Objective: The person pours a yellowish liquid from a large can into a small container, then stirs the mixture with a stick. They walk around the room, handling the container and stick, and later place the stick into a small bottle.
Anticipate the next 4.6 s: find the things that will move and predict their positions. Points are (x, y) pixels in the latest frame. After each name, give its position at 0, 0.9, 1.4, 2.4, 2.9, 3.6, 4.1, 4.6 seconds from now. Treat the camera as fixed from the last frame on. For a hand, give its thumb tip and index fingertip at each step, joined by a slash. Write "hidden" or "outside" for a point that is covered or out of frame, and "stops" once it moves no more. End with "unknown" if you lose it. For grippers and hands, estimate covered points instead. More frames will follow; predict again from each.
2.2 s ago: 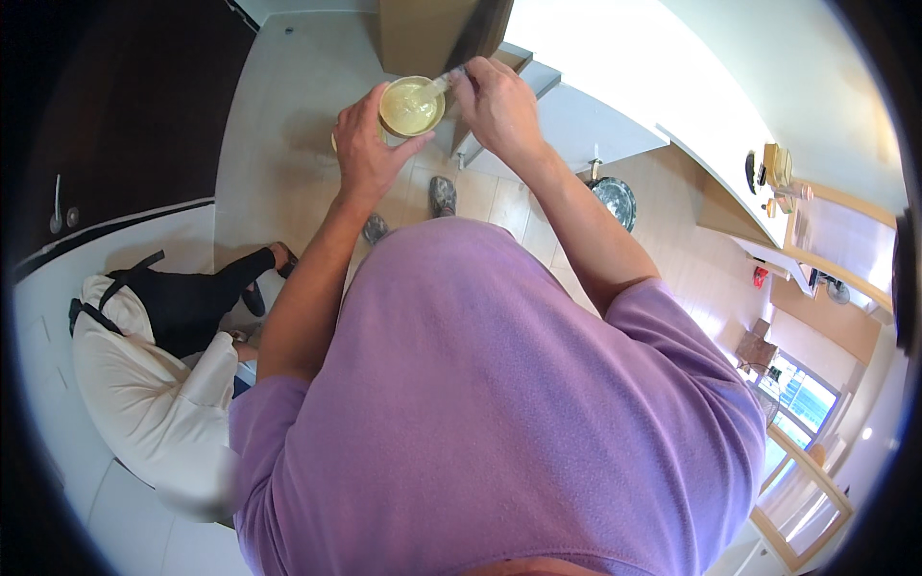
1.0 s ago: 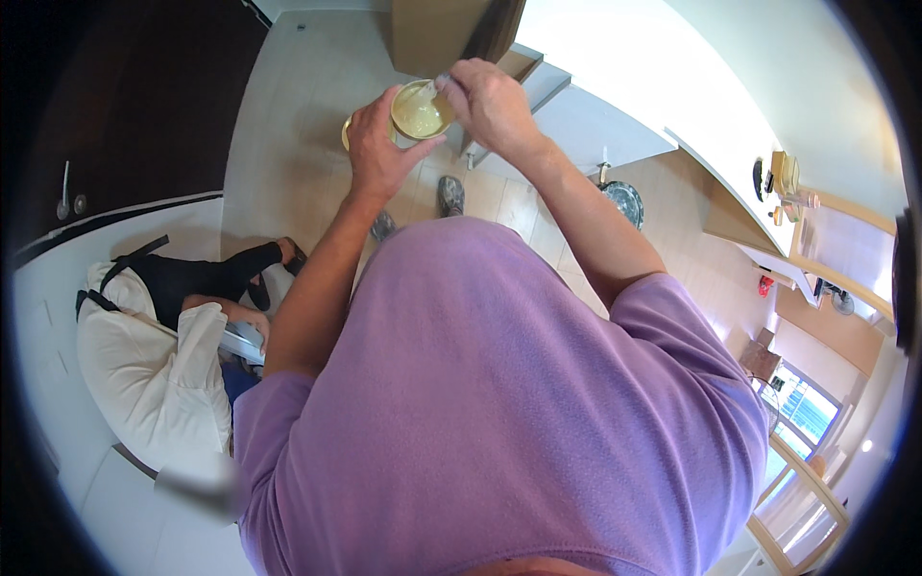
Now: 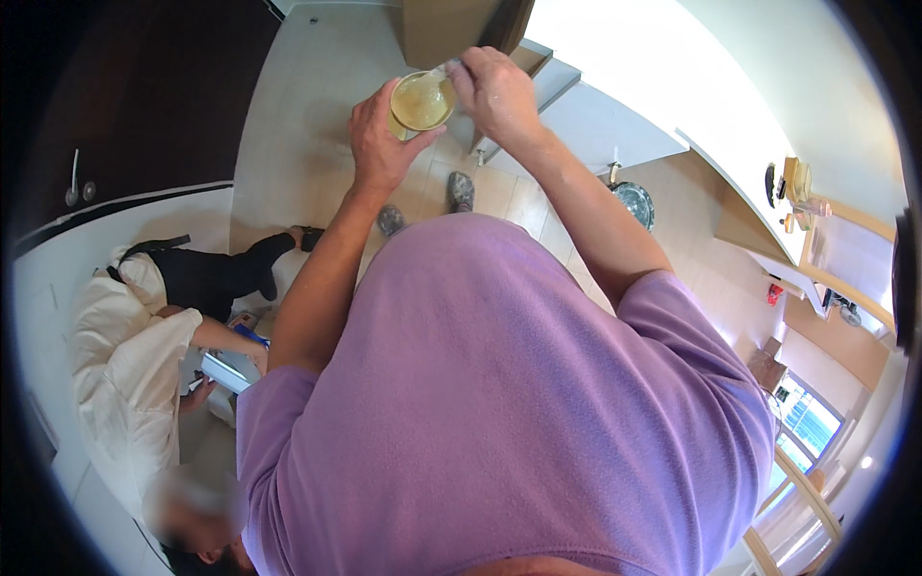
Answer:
small round open tin: (422, 104) (419, 82) (435, 53) (408, 66) (398, 79) (398, 75) (404, 75) (408, 68)
flat stirring stick: (439, 75) (449, 72) (466, 33) (415, 47) (422, 68) (420, 65) (415, 65) (410, 43)
left hand: (439, 129)/(400, 79) (442, 106)/(395, 61) (455, 78)/(407, 30) (416, 96)/(392, 39) (403, 108)/(383, 49) (405, 106)/(383, 47) (409, 105)/(389, 46) (413, 101)/(393, 42)
right hand: (452, 70)/(462, 73) (456, 68)/(467, 68) (476, 38)/(482, 30) (434, 35)/(450, 37) (445, 55)/(459, 55) (438, 51)/(453, 51) (426, 55)/(443, 57) (429, 30)/(444, 31)

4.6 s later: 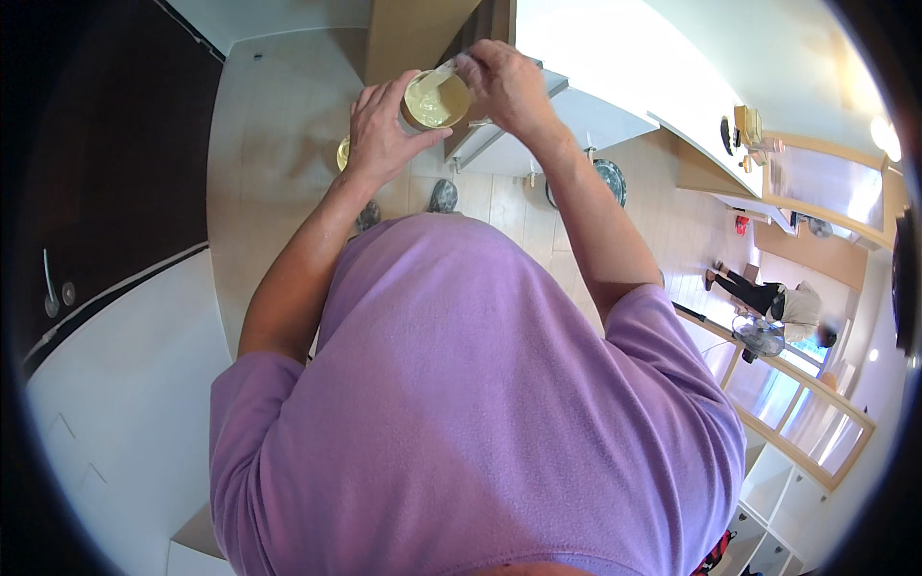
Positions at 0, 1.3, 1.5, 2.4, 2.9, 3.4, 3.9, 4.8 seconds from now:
small round open tin: (435, 99) (442, 111) (443, 116) (446, 115) (448, 119) (449, 116) stops
flat stirring stick: (439, 75) (467, 86) (474, 108) (472, 113) (474, 125) (476, 103) (464, 99) (460, 108)
left hand: (444, 133)/(415, 73) (447, 142)/(424, 79) (448, 145)/(425, 84) (451, 146)/(432, 83) (451, 149)/(432, 88) (451, 147)/(432, 84) (454, 149)/(433, 87) (449, 142)/(429, 81)
right hand: (462, 62)/(472, 61) (475, 87)/(482, 81) (482, 115)/(493, 113) (482, 127)/(488, 121) (486, 124)/(497, 125) (497, 96)/(504, 96) (491, 87)/(500, 90) (480, 99)/(488, 100)

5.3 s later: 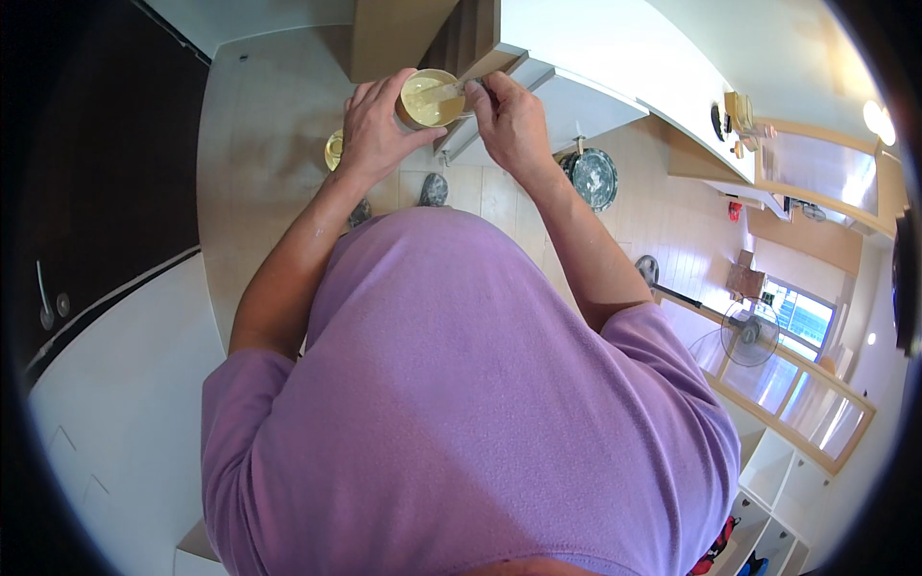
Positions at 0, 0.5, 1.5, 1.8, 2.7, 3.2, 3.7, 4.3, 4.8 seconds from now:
small round open tin: (431, 99) (426, 106) (423, 109) (426, 109) (417, 107) (396, 107) (411, 107) (400, 108) (396, 96)
flat stirring stick: (447, 91) (452, 91) (438, 110) (436, 104) (433, 89) (429, 94) (440, 105) (428, 106) (428, 92)
left hand: (436, 129)/(412, 68) (432, 137)/(409, 77) (427, 139)/(405, 80) (429, 139)/(409, 79) (423, 134)/(401, 76) (401, 135)/(381, 79) (414, 137)/(395, 75) (402, 138)/(386, 76) (402, 125)/(382, 65)
right hand: (475, 84)/(485, 95) (476, 90)/(482, 100) (467, 105)/(478, 119) (462, 100)/(470, 110) (452, 87)/(464, 95) (450, 95)/(461, 94) (445, 95)/(456, 98) (437, 96)/(449, 99) (435, 86)/(449, 88)

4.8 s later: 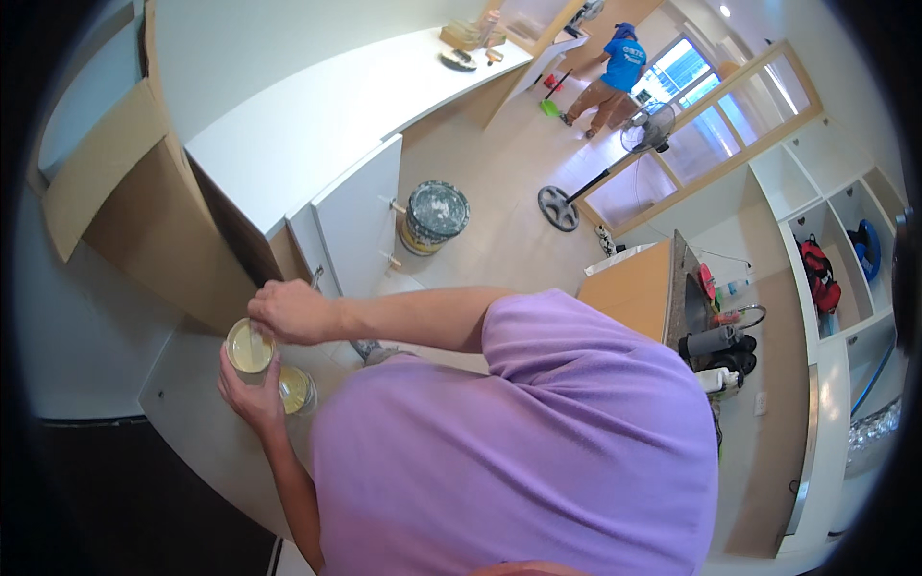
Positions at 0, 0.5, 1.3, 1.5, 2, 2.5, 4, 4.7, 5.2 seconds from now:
small round open tin: (251, 350) (255, 337) (255, 337) (254, 333) (257, 334) (255, 335) (253, 336) (296, 329) (411, 289)
flat stirring stick: (258, 333) (252, 319) (260, 327) (246, 316) (249, 311) (255, 323) (248, 313) (303, 310) (429, 280)
left hand: (273, 359)/(223, 343) (279, 347)/(228, 332) (279, 344)/(229, 331) (279, 343)/(227, 329) (282, 344)/(230, 330) (279, 345)/(228, 331) (276, 345)/(226, 334) (318, 344)/(268, 316) (428, 308)/(402, 266)
right hand: (256, 325)/(264, 315) (256, 301)/(263, 293) (259, 311)/(264, 302) (247, 297)/(253, 287) (252, 294)/(260, 286) (256, 303)/(263, 293) (252, 296)/(264, 288) (310, 293)/(323, 292) (439, 276)/(449, 273)

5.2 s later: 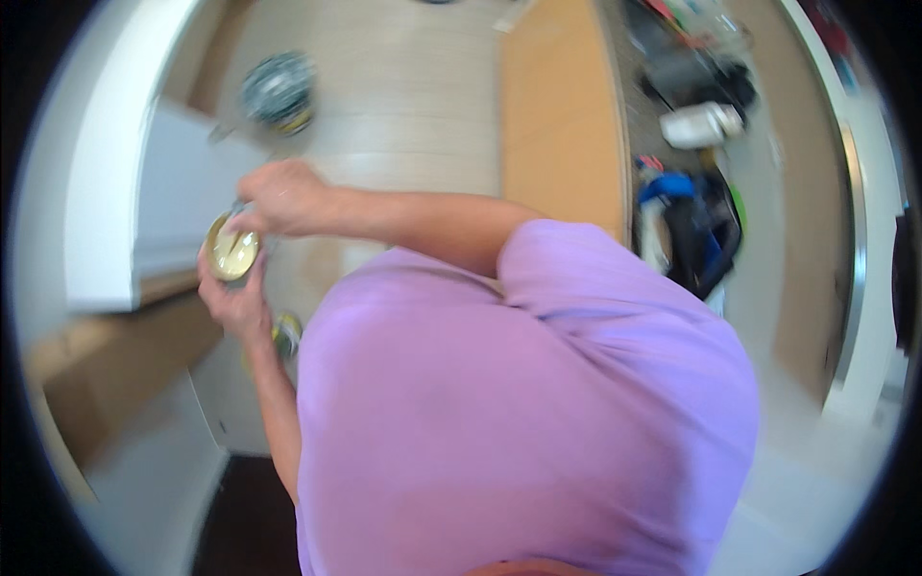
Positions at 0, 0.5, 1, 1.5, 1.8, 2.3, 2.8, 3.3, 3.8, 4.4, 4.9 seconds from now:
small round open tin: (233, 248) (436, 96) (575, 88) (600, 112) (595, 135) (557, 248) (579, 284) (593, 286) (602, 301) stops
flat stirring stick: (235, 230) (426, 89) (561, 90) (584, 122) (581, 141) (545, 251) (576, 287) hidden hidden hidden hidden
wood-fronted cabinet door with white inside: (569, 202) (569, 202) (628, 240) (646, 243) (626, 305) (553, 343) (526, 363) stops
left hand: (263, 247)/(209, 236) (422, 125)/(403, 70) (537, 102)/(559, 63) (559, 120)/(592, 99) (553, 137)/(591, 118) (525, 244)/(557, 237) (560, 278)/(585, 272) (577, 285)/(599, 273) (586, 296)/(612, 287) (569, 295)/(581, 290) (569, 310)/(579, 304)
right hand: (236, 222)/(257, 195) (564, 204)/(553, 210) (589, 260)/(582, 254) (605, 248)/(608, 248) (565, 266)/(555, 259) (514, 356)/(496, 363) (518, 384)/(502, 395) (513, 382)/(499, 395) (506, 380)/(495, 397) (508, 374)/(498, 393) (513, 376)/(502, 388)

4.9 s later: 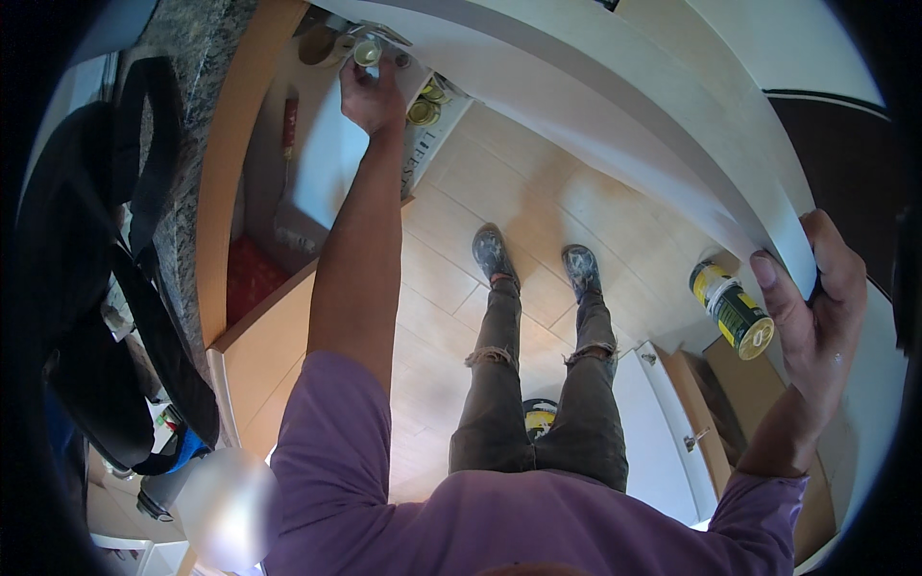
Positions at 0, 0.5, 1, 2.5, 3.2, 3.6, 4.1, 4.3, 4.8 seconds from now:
large yellow and green can: (739, 321) (739, 321) hidden (728, 325) (737, 322) (736, 319) (732, 313) (731, 311) (727, 305)
wood-fronted cabinet door with white inside: (627, 115) (626, 116) (580, 110) (679, 200) stops
small open bottle: (366, 55) (364, 89) (408, 149) (730, 306) (729, 288) (725, 288) (718, 281) (717, 279) (711, 273)
left hand: (390, 56)/(363, 57) (383, 91)/(352, 79) (429, 148)/(401, 126) (716, 306)/(731, 291) (716, 287)/(731, 279) (711, 285)/(727, 277) (707, 279)/(721, 271) (705, 277)/(720, 269) (698, 272)/(714, 264)
right hand: (745, 262)/(776, 264) (744, 256)/(773, 263) (718, 229)/(735, 187) (739, 338)/(744, 337) (744, 330)/(750, 318) (741, 322)/(747, 311) (737, 316)/(740, 305) (736, 314)/(738, 306) (730, 310)/(729, 307)

